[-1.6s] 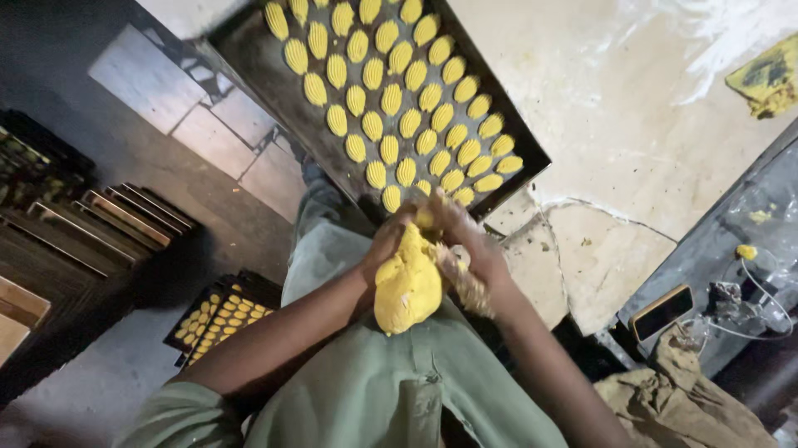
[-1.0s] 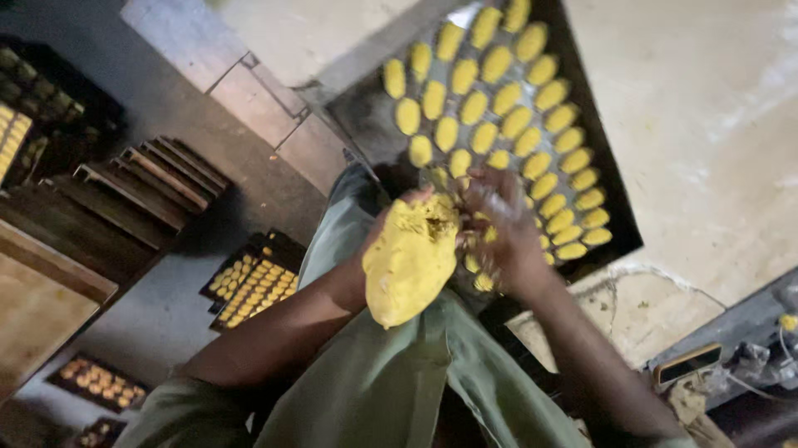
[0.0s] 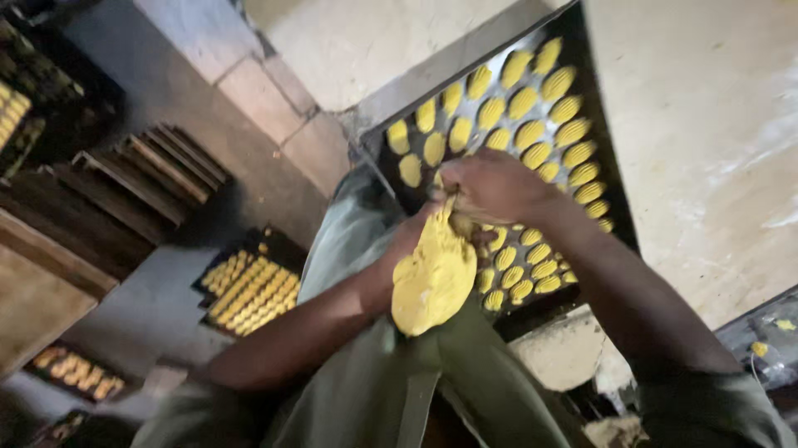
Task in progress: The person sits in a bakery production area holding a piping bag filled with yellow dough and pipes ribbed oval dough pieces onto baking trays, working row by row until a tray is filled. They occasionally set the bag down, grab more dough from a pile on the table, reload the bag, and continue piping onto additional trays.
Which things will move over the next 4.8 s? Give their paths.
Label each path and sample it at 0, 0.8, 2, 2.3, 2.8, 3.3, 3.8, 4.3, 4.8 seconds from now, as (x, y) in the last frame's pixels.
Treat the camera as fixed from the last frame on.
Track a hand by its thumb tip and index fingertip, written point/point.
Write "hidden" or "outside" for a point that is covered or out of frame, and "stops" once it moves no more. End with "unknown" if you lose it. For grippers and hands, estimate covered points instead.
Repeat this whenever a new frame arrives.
yellow dough lump with metal piping nozzle: (433, 274) (470, 304) (496, 307) (457, 287) (463, 258) (474, 321) (515, 355) (458, 267) (471, 284)
dark baking tray full of piped dough: (499, 174) (499, 174) (499, 174) (499, 174) (499, 174) (499, 174) (499, 174) (509, 179) (495, 256)
left hand: (438, 202)/(474, 215) (474, 237)/(489, 243) (499, 220)/(530, 227) (460, 235)/(488, 222) (422, 182)/(447, 184) (491, 223)/(517, 235) (555, 293)/(545, 306) (519, 282)/(474, 302) (480, 318)/(440, 315)
right hand: (447, 207)/(454, 197) (460, 230)/(461, 215) (537, 311)/(537, 248) (492, 245)/(474, 211) (419, 186)/(426, 168) (524, 328)/(526, 247) (579, 402)/(608, 371) (546, 292)/(543, 295) (396, 329)/(395, 334)

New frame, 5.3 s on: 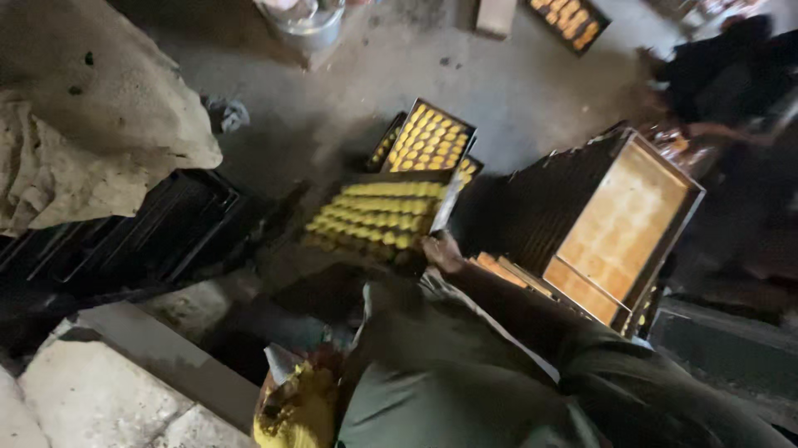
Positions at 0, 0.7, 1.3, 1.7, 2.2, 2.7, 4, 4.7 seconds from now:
yellow dough lump with metal piping nozzle: (297, 408) (266, 335) (239, 248) (195, 261) (182, 265) (190, 261) (347, 374) outside
dark baking tray full of piped dough: (380, 214) (438, 149) (430, 154) (430, 154) (430, 154) (430, 154) (430, 154) hidden
left hand: (284, 362)/(320, 341) (246, 299)/(281, 287) (257, 200)/(293, 213) (209, 199)/(249, 217) (191, 202)/(237, 215) (200, 197)/(245, 214) (319, 339)/(340, 316) outside
right hand: (419, 244)/(432, 242) (469, 161)/(485, 166) (424, 267)/(433, 269) (421, 277)/(428, 281) (401, 287)/(403, 288) (394, 269)/(400, 274) (463, 232)/(467, 234) (231, 428)/(223, 425)

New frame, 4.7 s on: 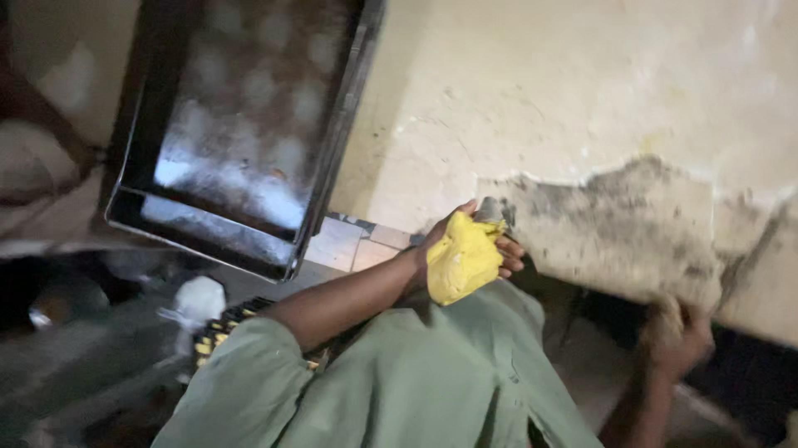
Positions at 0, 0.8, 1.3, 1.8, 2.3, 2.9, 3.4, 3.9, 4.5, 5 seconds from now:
yellow dough lump with metal piping nozzle: (464, 256) (462, 325) (511, 341) (558, 314) (548, 273) (562, 235) (577, 240) (609, 230) (628, 257) (638, 262)
dark baking tray with worn brown base: (249, 112) (521, 89) outside (630, 218) (651, 219) stops
left hand: (473, 198)/(515, 247) (432, 292)/(462, 268) (483, 304)/(509, 286) (547, 258)/(584, 265) (553, 220)/(579, 237) (564, 181)/(583, 186) (590, 191)/(605, 206) (609, 188)/(625, 201) (627, 208)/(644, 221) (644, 218)/(660, 230)

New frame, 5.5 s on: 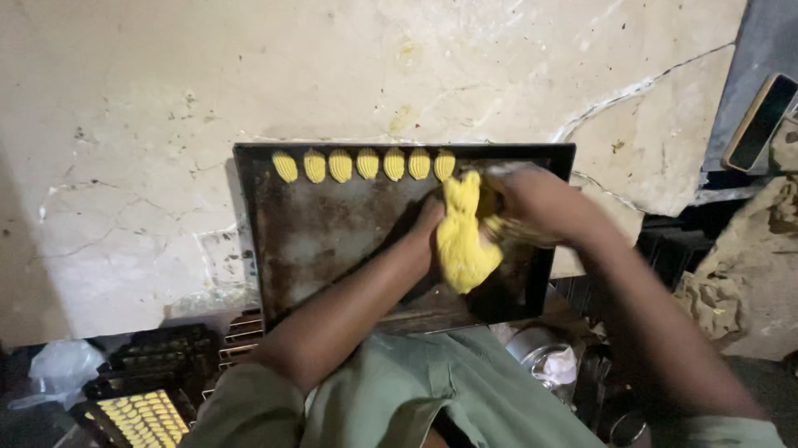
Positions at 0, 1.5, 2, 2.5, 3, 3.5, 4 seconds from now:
yellow dough lump with metal piping nozzle: (465, 236) (503, 249) (433, 297) (401, 316) (381, 320) (457, 330) (388, 347)
left hand: (467, 183)/(484, 190) (513, 192)/(530, 198) (419, 229)/(441, 223) (369, 224)/(445, 247) (394, 253)/(455, 266) (487, 281)/(488, 268) (368, 305)/(403, 297)
right hand: (473, 210)/(482, 188) (522, 201)/(528, 197) (450, 298)/(437, 248) (508, 283)/(447, 213) (444, 360)/(455, 269) (512, 222)/(486, 199) (498, 192)/(529, 156)

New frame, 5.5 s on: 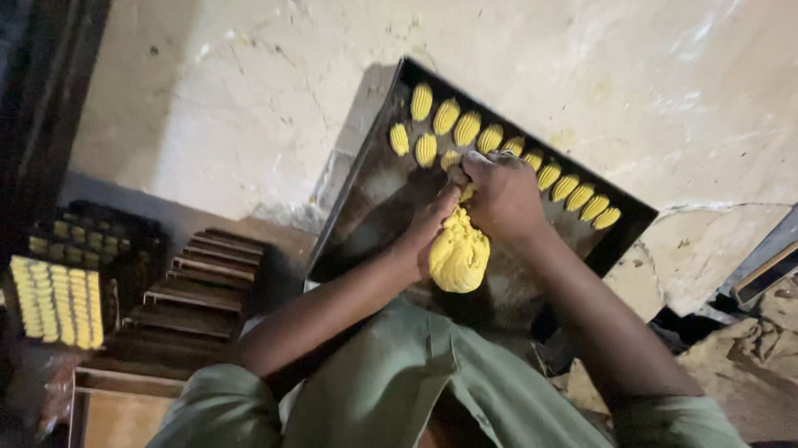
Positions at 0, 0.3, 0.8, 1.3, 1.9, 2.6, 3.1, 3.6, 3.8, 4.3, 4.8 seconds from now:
yellow dough lump with metal piping nozzle: (458, 251) (469, 243) (489, 266) (501, 279) (523, 272) (524, 293) (525, 288) (505, 305) (460, 278) (425, 232) (442, 262)
left hand: (452, 189)/(473, 193) (464, 188)/(489, 192) (483, 207)/(501, 213) (498, 218)/(516, 223) (527, 225)/(541, 229) (550, 245)/(564, 257) (535, 246)/(554, 257) (498, 232)/(524, 241) (447, 222)/(483, 225) (400, 172)/(423, 172) (427, 196)/(449, 196)
right hand: (473, 185)/(475, 168) (488, 199)/(484, 181) (509, 211)/(515, 189) (527, 227)/(525, 209) (551, 241)/(554, 224) (559, 261)/(564, 253) (562, 293)/(574, 254) (535, 301)/(569, 247) (492, 279)/(494, 233) (410, 178)/(408, 163) (441, 200)/(439, 178)

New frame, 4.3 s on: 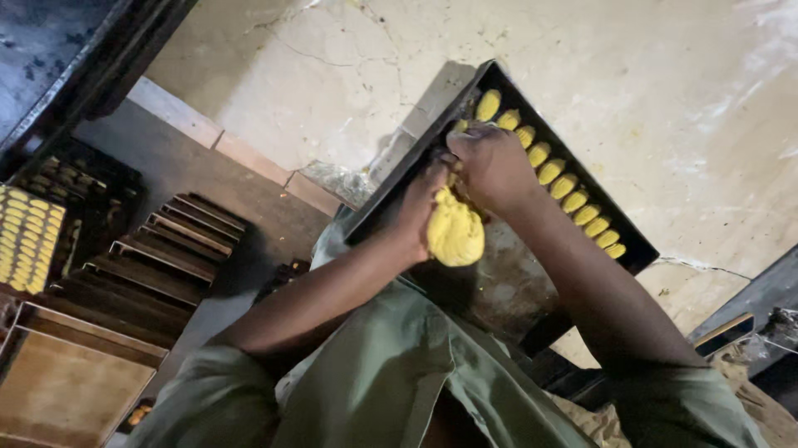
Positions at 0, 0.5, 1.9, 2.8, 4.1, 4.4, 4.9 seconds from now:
yellow dough lump with metal piping nozzle: (454, 229) (460, 261) (484, 293) (515, 312) (526, 320) (528, 310) (514, 317)
left hand: (445, 167)/(462, 174) (457, 198)/(476, 203) (496, 239)/(509, 247) (525, 257)/(537, 269) (533, 271)/(548, 283) (537, 253)/(553, 269) (492, 244)/(529, 241)
right hand: (454, 174)/(456, 160) (477, 202)/(480, 181) (509, 254)/(512, 242) (534, 298)/(535, 275) (571, 335)/(582, 289) (542, 330)/(584, 290) (516, 350)/(542, 276)

